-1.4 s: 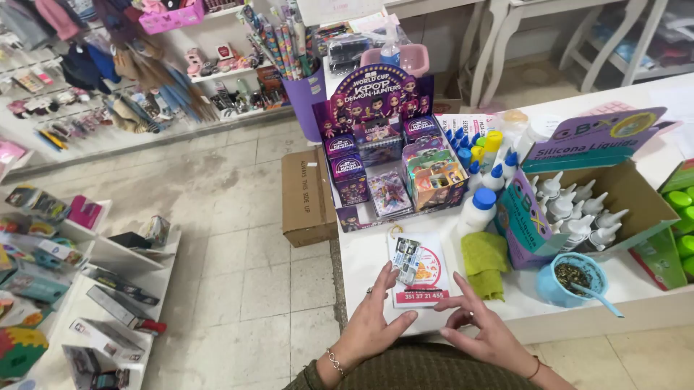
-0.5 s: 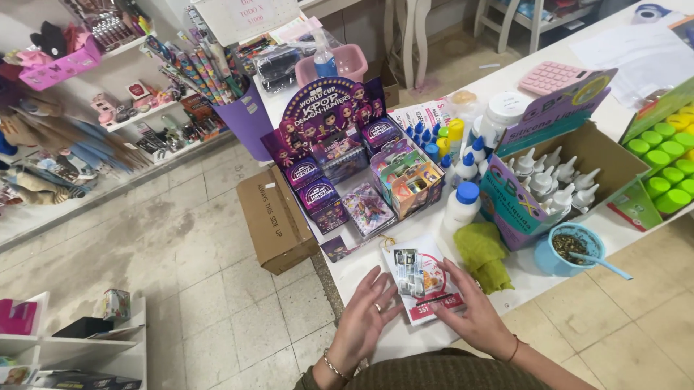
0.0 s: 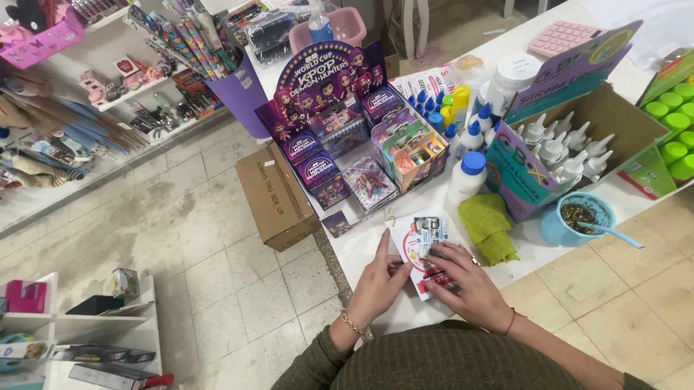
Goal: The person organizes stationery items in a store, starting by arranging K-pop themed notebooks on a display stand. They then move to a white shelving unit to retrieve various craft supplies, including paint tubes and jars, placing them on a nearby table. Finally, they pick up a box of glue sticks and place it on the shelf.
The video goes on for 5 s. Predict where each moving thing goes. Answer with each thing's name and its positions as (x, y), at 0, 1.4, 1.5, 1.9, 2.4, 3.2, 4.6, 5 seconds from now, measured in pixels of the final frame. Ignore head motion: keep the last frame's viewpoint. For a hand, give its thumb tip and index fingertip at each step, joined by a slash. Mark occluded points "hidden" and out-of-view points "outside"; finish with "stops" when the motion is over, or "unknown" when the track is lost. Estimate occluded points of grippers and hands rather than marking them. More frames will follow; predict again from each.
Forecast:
small purple K-pop box: (383, 104) (383, 104) (383, 104) (380, 105) (382, 111) (384, 78) (344, 203) (331, 205)
stack of small K-pop spiral notebooks: (368, 182) (361, 188) (357, 186) (349, 191) stops
left hand: (409, 265)/(385, 230) (328, 195)/(331, 179) (314, 172)/(317, 158) (336, 152)/(333, 140) (323, 190)/(316, 171) (315, 192)/(310, 169) (321, 228)/(304, 200) (316, 223)/(303, 200)
right hand: (430, 289)/(429, 258) (382, 221)/(376, 207) (375, 208)/(369, 196) (382, 110)/(389, 104) (374, 120)/(391, 95) (375, 98)/(400, 53) (339, 214)/(349, 185) (346, 213)/(340, 197)

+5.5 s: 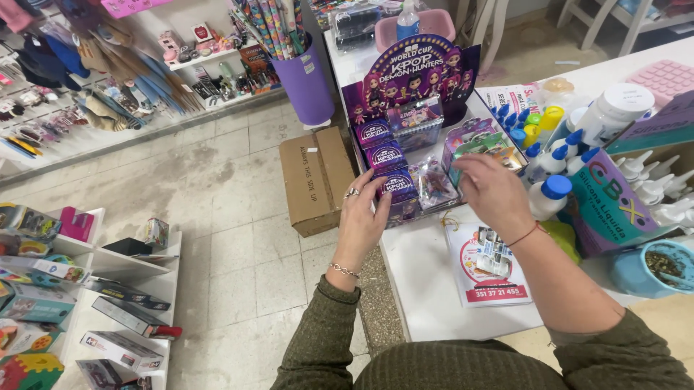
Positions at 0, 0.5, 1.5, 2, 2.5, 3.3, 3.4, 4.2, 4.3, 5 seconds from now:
stack of small K-pop spiral notebooks: (432, 183) (432, 183) (431, 190) (430, 189) (424, 124) (395, 114) (391, 113) (408, 93) (413, 89) (418, 96)
left hand: (388, 195)/(383, 180) (407, 148)/(410, 142) (389, 154)/(393, 146) (397, 176)/(393, 164) (401, 150)/(387, 125) (389, 114)/(408, 109) (381, 113)/(400, 105) (384, 107)/(374, 99) (375, 107)/(362, 95) (390, 60)/(392, 50)
right hand: (459, 178)/(452, 166) (505, 132)/(500, 122) (429, 177)/(426, 163) (435, 197)/(432, 169) (430, 128)/(424, 110) (435, 112)/(436, 82) (456, 131)/(448, 108) (430, 90)/(430, 82) (441, 85)/(444, 73) (438, 119)/(445, 101)

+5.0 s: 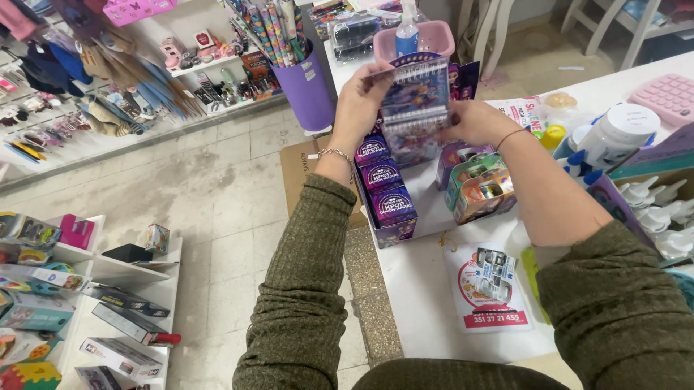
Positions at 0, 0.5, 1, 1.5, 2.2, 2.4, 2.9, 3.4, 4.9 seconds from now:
stack of small K-pop spiral notebooks: (416, 115) (412, 130) (419, 144) (420, 149) (415, 159) stops
packaged blue notebook with purple header: hidden hidden (458, 129) (458, 129) (455, 127) (450, 119) (448, 90) (440, 74) (454, 73)
left hand: (387, 78)/(389, 68) (396, 101)/(396, 92) (395, 104)/(394, 98) (397, 107)/(390, 100) (404, 120)/(396, 106) (395, 115)/(391, 110) (393, 110)/(387, 117) (400, 111)/(398, 114) (390, 99)/(381, 102)
right hand: (437, 137)/(445, 118) (433, 143)/(441, 132) (457, 110)/(454, 102) (459, 110)/(460, 94) (463, 136)/(457, 121) (459, 136)/(456, 111) (454, 97)/(452, 80) (455, 87)/(453, 80) (458, 62)/(463, 36)

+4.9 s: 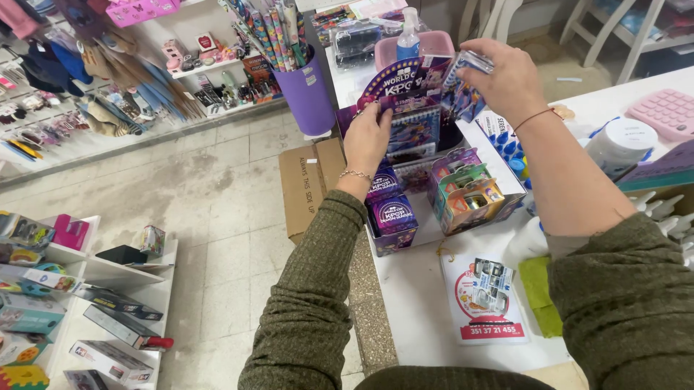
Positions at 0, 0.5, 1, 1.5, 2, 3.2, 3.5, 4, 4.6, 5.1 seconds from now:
packaged blue notebook with purple header: (412, 125) (408, 120) (406, 129) (400, 140) (407, 132) (410, 120) (412, 118) hidden hidden (415, 112)
packaged blue notebook with purple header: (455, 87) (484, 55) (449, 89) (434, 108) (446, 91) (418, 150) (418, 148) (431, 102) (419, 119) (420, 142)
left hand: (390, 111)/(381, 113) (384, 103)/(370, 104) (394, 102)/(383, 109) (400, 112)/(390, 111) (406, 126)/(391, 120) (392, 140)/(394, 130) (398, 148)/(398, 136) (408, 129)/(395, 103) (405, 124)/(391, 109) (396, 120)/(394, 107)
right hand: (459, 76)/(465, 50) (498, 56)/(512, 27) (467, 83)/(472, 55) (452, 96)/(454, 78) (469, 86)/(474, 74) (436, 137)/(437, 136) (434, 137)/(436, 131) (455, 73)/(453, 69) (441, 100)/(438, 97) (431, 127)/(431, 108)

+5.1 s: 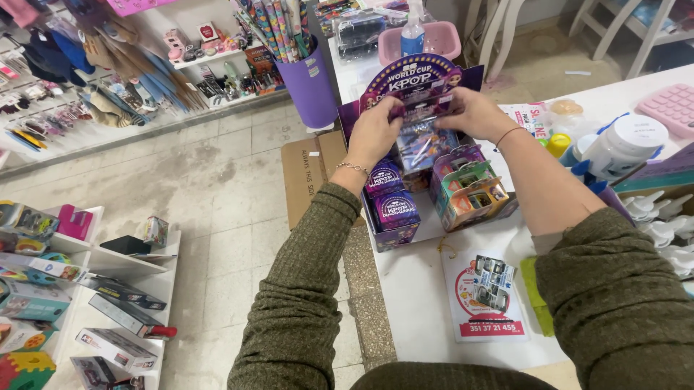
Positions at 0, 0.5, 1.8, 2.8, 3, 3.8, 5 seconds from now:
stack of small K-pop spiral notebooks: (418, 179) (418, 179) (418, 179) (418, 179) (423, 146) (425, 153) (423, 139)
packaged blue notebook with purple header: (425, 139) (421, 152) (412, 143) (430, 115) (424, 103) (421, 114) (405, 85)
left hand: (401, 117)/(400, 103) (401, 139)/(400, 126) (402, 125)/(400, 117) (416, 147)/(406, 133) (408, 134)/(397, 122) (412, 145)/(401, 135) (396, 120)/(387, 102)
right hand: (437, 123)/(438, 104) (444, 152)/(451, 137) (429, 169)/(422, 143) (441, 104)/(441, 90) (436, 94)/(431, 79) (438, 108)/(435, 92) (445, 147)/(445, 136)

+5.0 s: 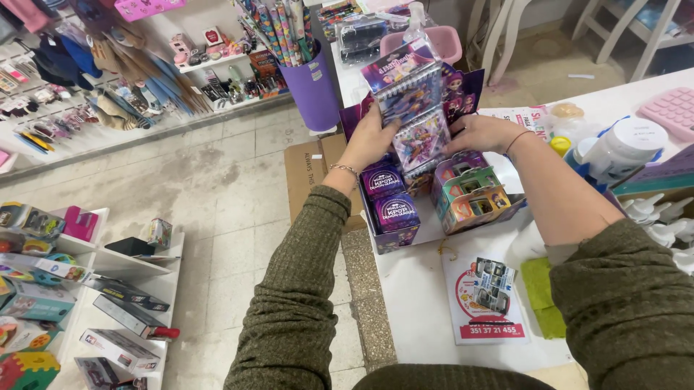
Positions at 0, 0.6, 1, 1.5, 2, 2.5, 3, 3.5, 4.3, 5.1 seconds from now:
stack of small K-pop spiral notebooks: (422, 141) (434, 120) (431, 127) (435, 118) (435, 125) (429, 130) (435, 137) (433, 137) (419, 155) (415, 158)
packaged blue notebook with purple header: (406, 87) (416, 82) (424, 88) (428, 97) (431, 101) (428, 105) (426, 114) (421, 119) (419, 129) (415, 134)
left hand: (397, 121)/(388, 103) (402, 122)/(398, 108) (408, 129)/(408, 121) (418, 135)/(410, 120) (416, 136)/(414, 119) (409, 132)/(412, 113) (420, 144)/(424, 123) (414, 144)/(424, 120) (408, 147)/(405, 141) (392, 127)/(393, 117)
right hand: (446, 148)/(446, 137) (451, 129)/(444, 110) (442, 127)/(454, 98) (441, 135)/(446, 100) (440, 140)/(450, 115) (442, 126)/(440, 122) (459, 110)/(447, 117) (451, 115)/(439, 108) (442, 156)/(451, 159) (441, 157)/(438, 153)

